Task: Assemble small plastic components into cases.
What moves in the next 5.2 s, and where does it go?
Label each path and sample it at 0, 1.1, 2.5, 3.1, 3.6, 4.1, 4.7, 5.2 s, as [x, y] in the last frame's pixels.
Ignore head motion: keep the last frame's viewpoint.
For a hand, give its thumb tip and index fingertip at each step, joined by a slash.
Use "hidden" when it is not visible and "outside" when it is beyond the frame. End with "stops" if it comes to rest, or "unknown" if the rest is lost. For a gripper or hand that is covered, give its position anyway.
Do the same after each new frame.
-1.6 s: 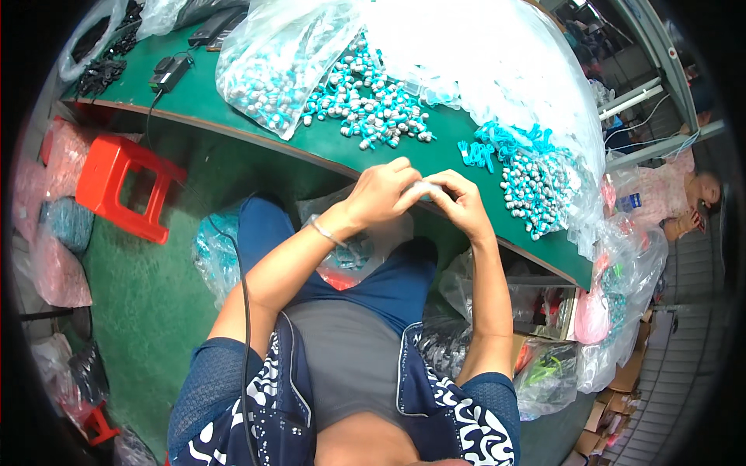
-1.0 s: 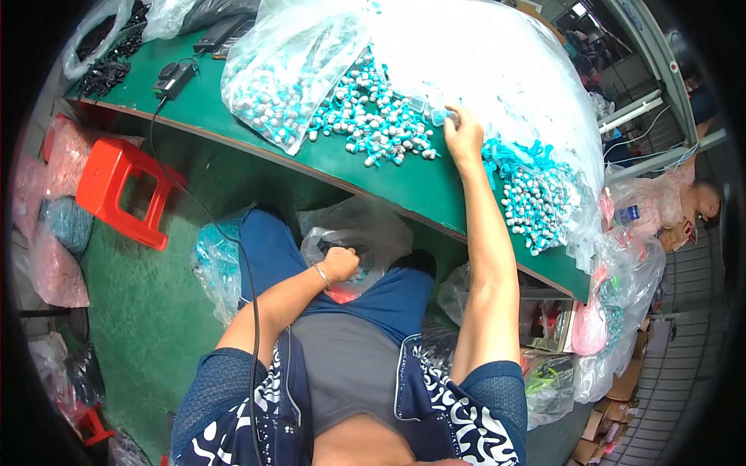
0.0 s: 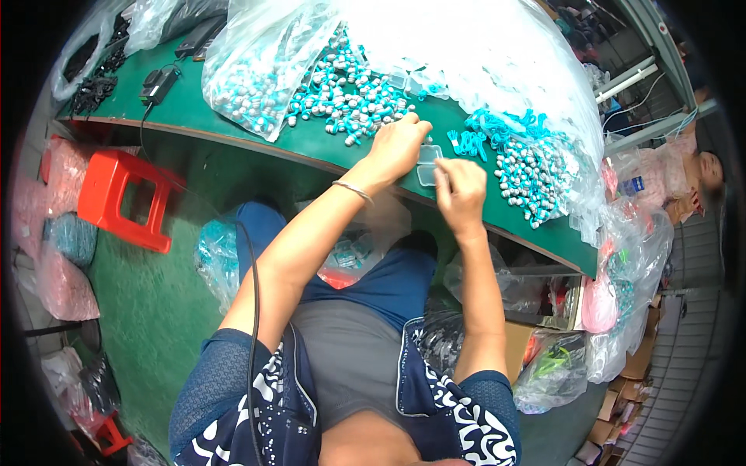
coiled turquoise cord: hidden [445, 153] [434, 177] stops
turquoise and grey earplug: hidden hidden hidden [421, 152] [408, 159] stops
turquoise and grey earplug: hidden hidden hidden hidden [496, 172] [477, 181] [486, 169] [487, 174]
left hand: [420, 140]/[424, 129] [411, 158]/[409, 153] [428, 152]/[425, 146] [419, 151]/[419, 145] [402, 158]/[403, 154] stops
right hand: [437, 172]/[439, 164] [450, 161]/[453, 155] [443, 183]/[445, 175] [468, 180]/[468, 172] [498, 176]/[500, 168] [477, 185]/[479, 177] [479, 174]/[485, 168] [476, 171]/[482, 168]

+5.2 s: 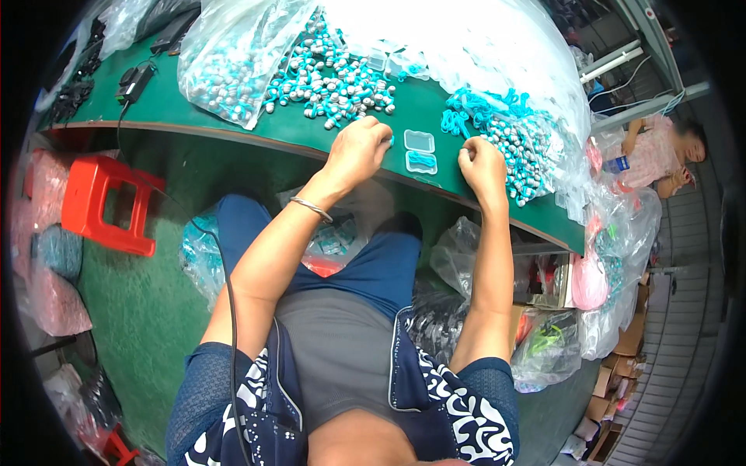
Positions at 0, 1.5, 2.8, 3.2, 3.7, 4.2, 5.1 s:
small clear plastic case: [420, 151] [422, 149] [414, 146] [416, 150] [415, 146] [406, 178] hidden
small clear plastic case: hidden hidden hidden hidden [424, 107] [424, 107] [413, 123]
bunch of clear plastic cases: hidden hidden [451, 57] [451, 57] [424, 85] [420, 93] [420, 93]
left hand: [386, 142]/[386, 137] [411, 173]/[419, 161] [413, 151]/[399, 148] [409, 159]/[398, 151] [405, 156]/[397, 148] [394, 189]/[390, 177] [345, 242]/[346, 234]
right hand: [460, 150]/[466, 148] [437, 147]/[437, 137] [444, 111]/[448, 96] [456, 55]/[468, 54] [420, 75]/[427, 63] [441, 106]/[437, 86] [421, 132]/[426, 117]

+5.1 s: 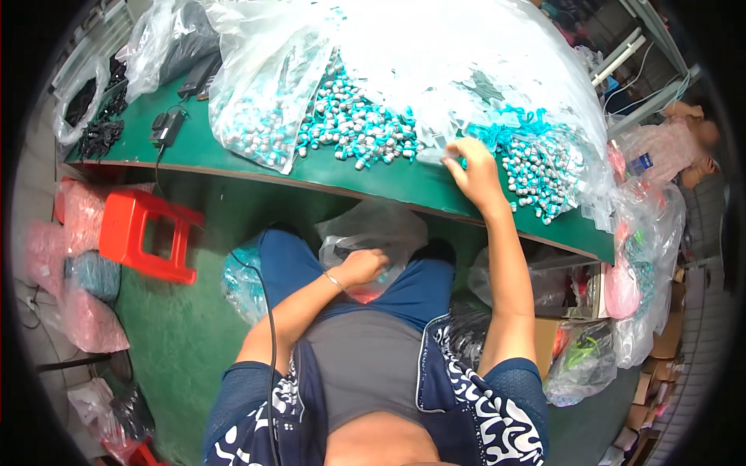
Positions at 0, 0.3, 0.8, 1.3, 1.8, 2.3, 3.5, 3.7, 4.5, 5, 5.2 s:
small clear plastic case: [435, 155] [439, 176] hidden hidden hidden [426, 241] [446, 182] stops
coiled turquoise cord: hidden hidden hidden hidden hidden hidden [469, 153] [445, 179] [442, 186] stops
left hand: [382, 270]/[382, 263] [407, 188]/[411, 177] [406, 156]/[411, 150] [426, 182]/[428, 175] [425, 179]/[427, 170] [422, 180]/[424, 172] [419, 186]/[433, 176] [419, 185]/[433, 175] [421, 185]/[431, 176] [423, 184]/[432, 175] [424, 181]/[429, 170]
right hand: [443, 162]/[446, 149] [443, 197]/[445, 190] [429, 186]/[438, 164] [451, 188]/[452, 179] [415, 244]/[424, 230] [446, 254]/[448, 248] [470, 163]/[472, 152] [453, 189]/[452, 177] [454, 194]/[455, 184] stops

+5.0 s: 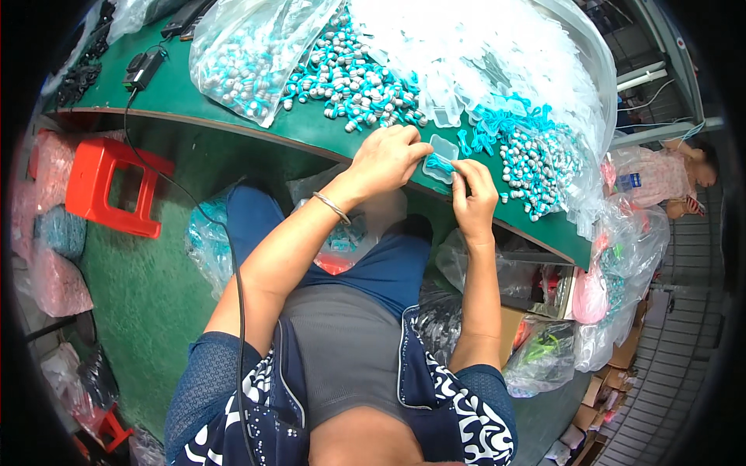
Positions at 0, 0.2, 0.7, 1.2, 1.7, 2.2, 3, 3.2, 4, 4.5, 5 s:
turquoise and grey earplug: hidden hidden [501, 195] [482, 187] [472, 191] [470, 194] [445, 173] [444, 171] [441, 166] hidden hidden
left hand: [417, 158]/[428, 150] [418, 155]/[427, 145] [407, 147]/[409, 138] [411, 149]/[409, 143] [410, 151]/[409, 147] [412, 155]/[413, 148] [430, 167]/[434, 155] [429, 167]/[436, 151] [429, 163]/[430, 154] [428, 168]/[435, 152] [421, 174]/[430, 153]
right hand: [453, 174]/[454, 163] [452, 175]/[451, 163] [498, 200]/[506, 192] [482, 190]/[486, 187] [475, 196]/[482, 188] [473, 200]/[478, 196] [450, 175]/[454, 168] [449, 176]/[452, 169] [448, 170]/[451, 163] [452, 173]/[458, 161] [443, 147]/[445, 138]

